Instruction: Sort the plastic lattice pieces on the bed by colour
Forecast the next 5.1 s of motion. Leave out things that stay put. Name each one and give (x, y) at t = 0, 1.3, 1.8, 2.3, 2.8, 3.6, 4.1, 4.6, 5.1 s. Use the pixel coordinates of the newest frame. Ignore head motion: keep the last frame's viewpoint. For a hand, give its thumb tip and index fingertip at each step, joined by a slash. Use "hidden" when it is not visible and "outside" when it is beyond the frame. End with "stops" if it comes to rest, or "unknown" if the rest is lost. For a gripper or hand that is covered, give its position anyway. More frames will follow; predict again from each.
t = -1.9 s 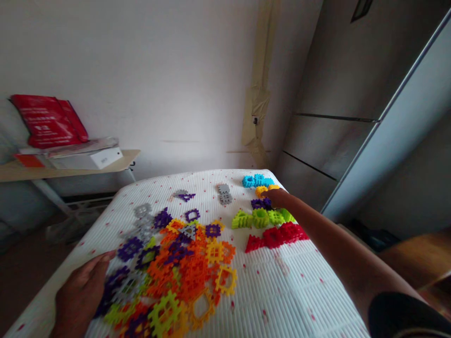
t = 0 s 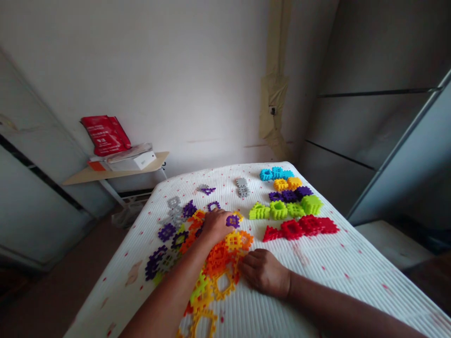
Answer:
purple square lattice piece: (233, 221) (223, 244) (229, 248) (232, 247) (289, 190) hidden hidden hidden hidden
left hand: (230, 227)/(233, 215) (221, 251)/(219, 233) (225, 253)/(224, 238) (227, 254)/(225, 237) (223, 252)/(222, 235) (220, 252)/(221, 235) (204, 235)/(208, 226) unknown
right hand: (242, 271)/(245, 275) (243, 252)/(236, 238) (236, 260)/(227, 240) (240, 252)/(232, 237) (296, 194)/(288, 180) (295, 198)/(286, 189) (294, 195)/(284, 187) (258, 278)/(260, 282) (254, 289)/(259, 292)

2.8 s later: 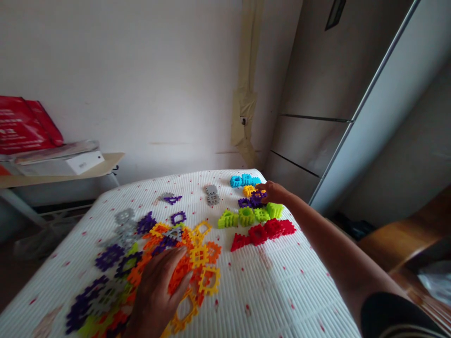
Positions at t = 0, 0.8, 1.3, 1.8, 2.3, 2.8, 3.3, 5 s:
purple open square frame piece: (178, 218) (178, 218) (178, 218) (178, 219) (177, 220) (192, 250) (191, 251) hidden
left hand: (186, 271)/(185, 251) (183, 272)/(185, 252) (163, 255)/(169, 243) unknown
right hand: (263, 200)/(256, 187) (262, 203)/(254, 195) (261, 201)/(253, 193) (224, 294)/(226, 299) (220, 308)/(225, 310) (212, 264)/(203, 250) (202, 268)/(189, 250) (246, 194)/(242, 188)

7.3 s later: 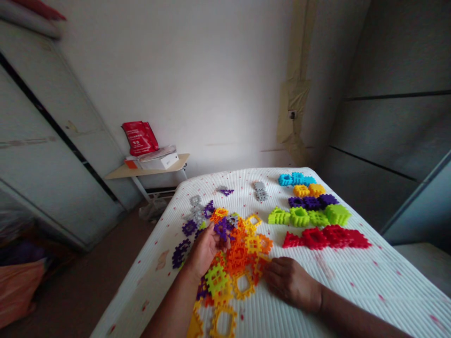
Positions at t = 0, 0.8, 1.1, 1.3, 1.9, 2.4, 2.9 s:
purple triangular lattice piece: (223, 230) (224, 233) (221, 230) (224, 227) (238, 234) (244, 243) (264, 197)
left hand: (214, 224)/(226, 235) (219, 236)/(221, 234) (215, 231)/(216, 227) (218, 230)/(218, 224) (233, 241)/(234, 232) (242, 251)/(245, 244) (234, 237)/(237, 231)
right hand: (268, 282)/(270, 286) (268, 282)/(270, 287) (268, 280)/(272, 284) (267, 281)/(271, 283) (258, 246)/(251, 242) (251, 247)/(243, 235) (270, 204)/(264, 194)

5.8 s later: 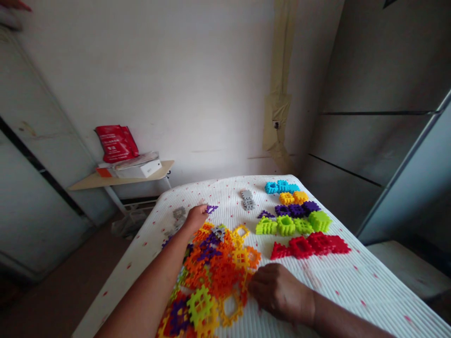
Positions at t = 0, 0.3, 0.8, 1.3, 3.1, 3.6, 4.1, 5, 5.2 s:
purple triangular lattice piece: (211, 208) (219, 227) (234, 231) (263, 208) hidden hidden hidden hidden hidden
purple open square frame piece: hidden hidden hidden hidden (193, 220) (192, 220) (233, 253) (282, 199) (282, 204)
left hand: (213, 213)/(212, 210) (215, 230)/(212, 209) (220, 239)/(214, 221) (190, 251)/(188, 242) (183, 236)/(177, 238) (188, 219)/(182, 223) (227, 257)/(225, 257) (217, 268)/(215, 262) (214, 268)/(211, 263)
right hand: (254, 292)/(260, 300) (235, 241)/(228, 232) (239, 233)/(233, 225) (268, 213)/(262, 206) (253, 267)/(251, 268) (250, 309)/(256, 313) (252, 269)/(243, 250) (288, 205)/(279, 195) (290, 210)/(281, 201)

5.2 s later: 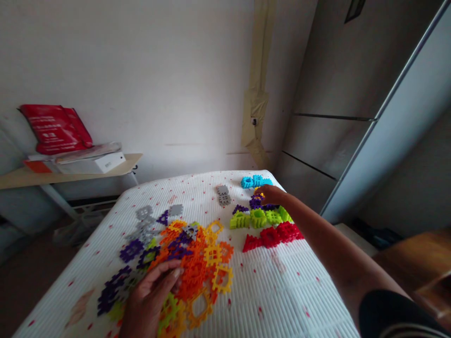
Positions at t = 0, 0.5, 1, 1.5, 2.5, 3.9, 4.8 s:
purple triangular lattice piece: (163, 218) (163, 218) (163, 218) (164, 215) (175, 229) (239, 206) (238, 207)
left hand: (180, 270)/(179, 265) (180, 271)/(177, 266) (160, 258)/(163, 254) (168, 220)/(159, 223) (172, 235)/(174, 222) (179, 260)/(176, 244) (177, 260)/(178, 246)
right hand: (263, 203)/(255, 196) (262, 206)/(254, 199) (260, 200)/(252, 191) (229, 294)/(235, 300) (226, 282)/(225, 286) (244, 208)/(239, 202) unknown

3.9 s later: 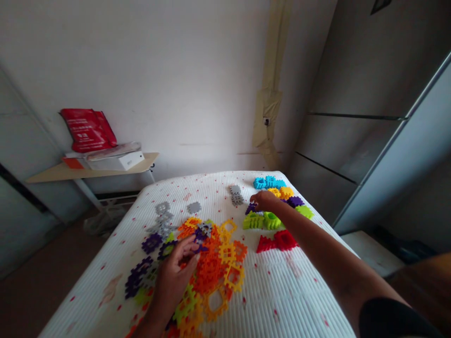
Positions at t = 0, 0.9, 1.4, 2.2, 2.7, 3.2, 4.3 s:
purple triangular lattice piece: hidden hidden hidden (200, 233) (198, 244) (204, 262) (249, 205)
left hand: (196, 254)/(193, 239) (195, 255)/(195, 241) (175, 246)/(177, 235) (194, 241)/(193, 243) (187, 250)/(191, 240) (199, 264)/(195, 243) (194, 259)/(191, 245)

